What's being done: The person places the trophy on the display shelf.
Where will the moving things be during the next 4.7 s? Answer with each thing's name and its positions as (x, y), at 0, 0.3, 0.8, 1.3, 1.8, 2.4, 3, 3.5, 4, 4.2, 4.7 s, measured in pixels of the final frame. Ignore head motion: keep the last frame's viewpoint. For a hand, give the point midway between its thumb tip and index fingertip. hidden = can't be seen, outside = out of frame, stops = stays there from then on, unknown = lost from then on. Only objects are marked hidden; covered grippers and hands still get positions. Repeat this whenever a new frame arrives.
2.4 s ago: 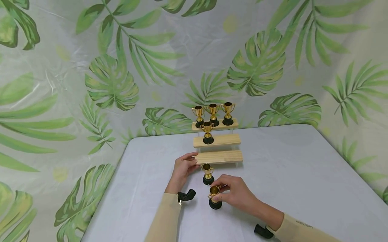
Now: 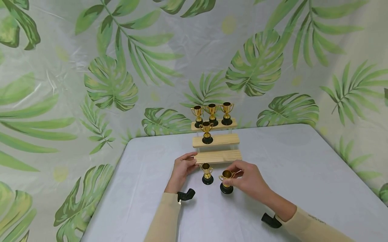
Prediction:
small gold trophy with black base: (227, 182) (227, 180) (229, 176) (230, 171) (231, 166) (231, 160) (231, 154) (230, 150) (229, 146) (229, 143) (226, 138)
right hand: (227, 177) (227, 175) (229, 169) (230, 164) (230, 159) (231, 152) (231, 147) (230, 143) (229, 139) (229, 136) (225, 131)

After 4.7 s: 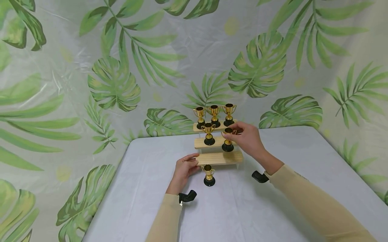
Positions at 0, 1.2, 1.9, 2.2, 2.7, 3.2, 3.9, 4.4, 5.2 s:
small gold trophy with black base: (228, 140) (225, 133) stops
right hand: (228, 132) (224, 125) (224, 125) (223, 125) (223, 127) (225, 126) (232, 124) (235, 128) (233, 139)

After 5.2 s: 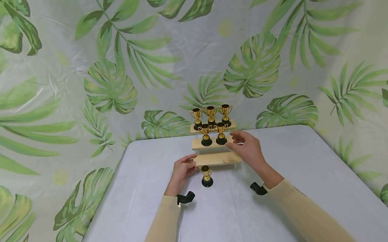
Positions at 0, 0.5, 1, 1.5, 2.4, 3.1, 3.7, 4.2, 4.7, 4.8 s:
right hand: (230, 139) (223, 148) (217, 156) (212, 163) (205, 168) stops

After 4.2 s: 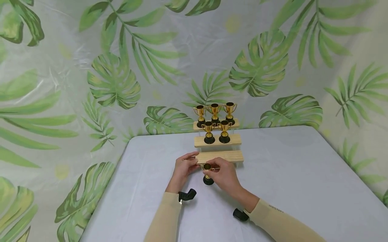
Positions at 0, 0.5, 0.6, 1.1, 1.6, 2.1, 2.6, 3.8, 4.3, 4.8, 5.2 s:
small gold trophy with black base: (208, 174) (208, 174) (208, 174) (209, 175) (210, 175) (213, 175) (216, 172) (219, 160) (218, 151) stops
right hand: (207, 168) (207, 168) (207, 168) (208, 168) (210, 168) (212, 166) (215, 165) (219, 153) (218, 144) stops

